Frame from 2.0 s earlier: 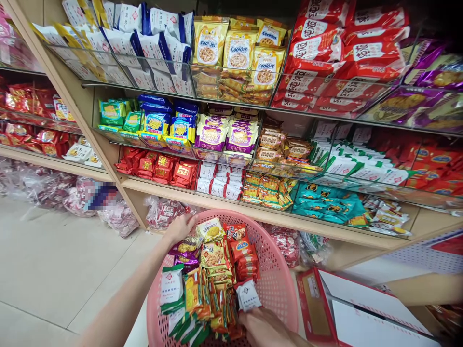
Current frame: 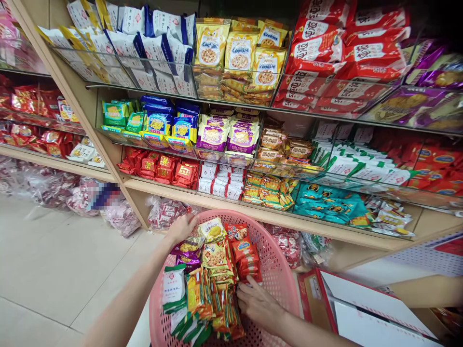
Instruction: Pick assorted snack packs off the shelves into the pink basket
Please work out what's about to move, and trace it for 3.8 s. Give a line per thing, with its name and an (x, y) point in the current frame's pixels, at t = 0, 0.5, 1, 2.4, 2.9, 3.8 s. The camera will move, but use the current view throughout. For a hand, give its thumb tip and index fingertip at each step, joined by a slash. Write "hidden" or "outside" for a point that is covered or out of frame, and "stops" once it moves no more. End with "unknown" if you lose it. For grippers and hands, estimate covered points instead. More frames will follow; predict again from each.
white and red snack packet: hidden hidden hidden hidden (243, 215) (254, 284)
right hand: (242, 307)/(242, 306) (236, 282)/(236, 275) (212, 178)/(204, 168) (209, 177)/(203, 175) (248, 222)/(248, 213) (255, 283)/(259, 278)

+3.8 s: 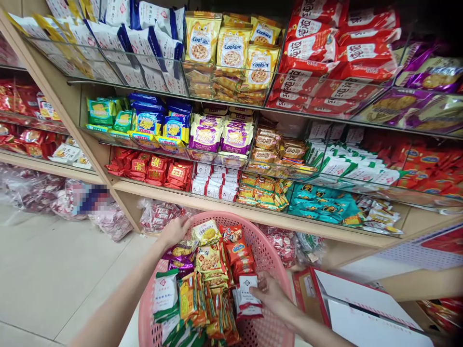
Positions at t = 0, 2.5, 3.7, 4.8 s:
right hand: (250, 287)/(254, 282) (221, 232)/(216, 233) (198, 180)/(198, 176) (219, 213)/(213, 200)

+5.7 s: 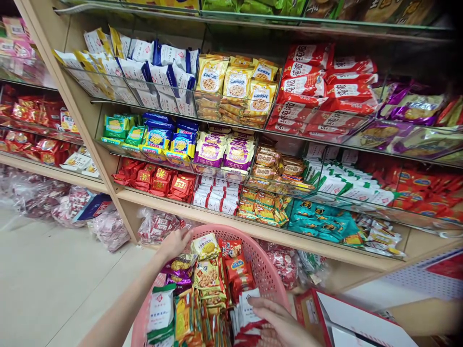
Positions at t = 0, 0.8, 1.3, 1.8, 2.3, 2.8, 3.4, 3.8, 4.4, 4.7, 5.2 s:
white and red snack packet: hidden hidden hidden hidden hidden hidden hidden hidden hidden (221, 196) (226, 224)
right hand: (255, 307)/(250, 303) (249, 321)/(245, 298) unknown

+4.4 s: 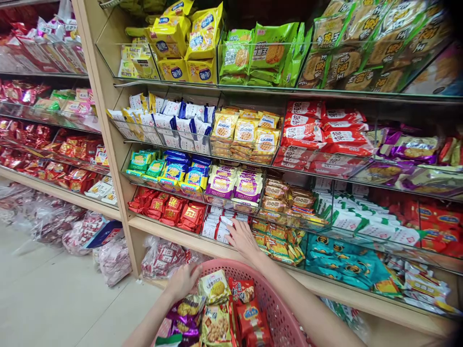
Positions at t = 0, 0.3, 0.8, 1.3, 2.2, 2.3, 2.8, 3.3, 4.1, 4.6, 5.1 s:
white and red snack packet: hidden (232, 227) (239, 260) (261, 317) outside outside outside outside outside outside hidden
right hand: (227, 235)/(227, 227) (233, 230)/(229, 228) (244, 264)/(245, 268) (270, 313)/(266, 293) outside/(276, 344) outside/(277, 343) outside outside outside (240, 263)/(236, 250) unknown

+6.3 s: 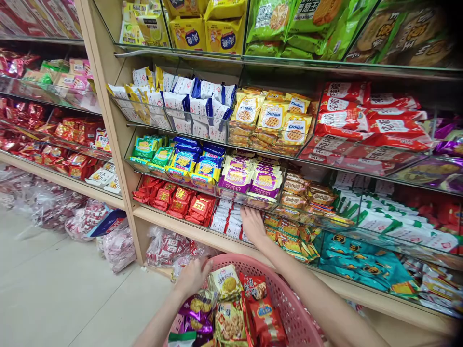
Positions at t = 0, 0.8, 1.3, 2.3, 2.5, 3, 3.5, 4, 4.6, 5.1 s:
white and red snack packet: hidden hidden hidden hidden hidden (248, 239) (298, 310) outside outside outside
right hand: (247, 217)/(241, 207) (222, 212)/(221, 211) (227, 210)/(220, 201) (229, 215)/(225, 214) (229, 216)/(224, 210) (254, 257)/(248, 253) (309, 325)/(311, 306) outside/(305, 304) outside/(301, 323) outside/(296, 340)

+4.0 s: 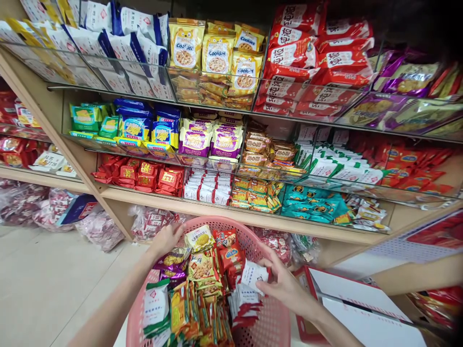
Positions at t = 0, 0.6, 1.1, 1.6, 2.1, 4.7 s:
white and red snack packet: (255, 277) (253, 281) (251, 286) stops
right hand: (258, 280)/(259, 244) (259, 279)/(254, 257) (251, 278)/(252, 269) (249, 277)/(252, 267) (252, 261)/(253, 252) (196, 171)/(198, 174)

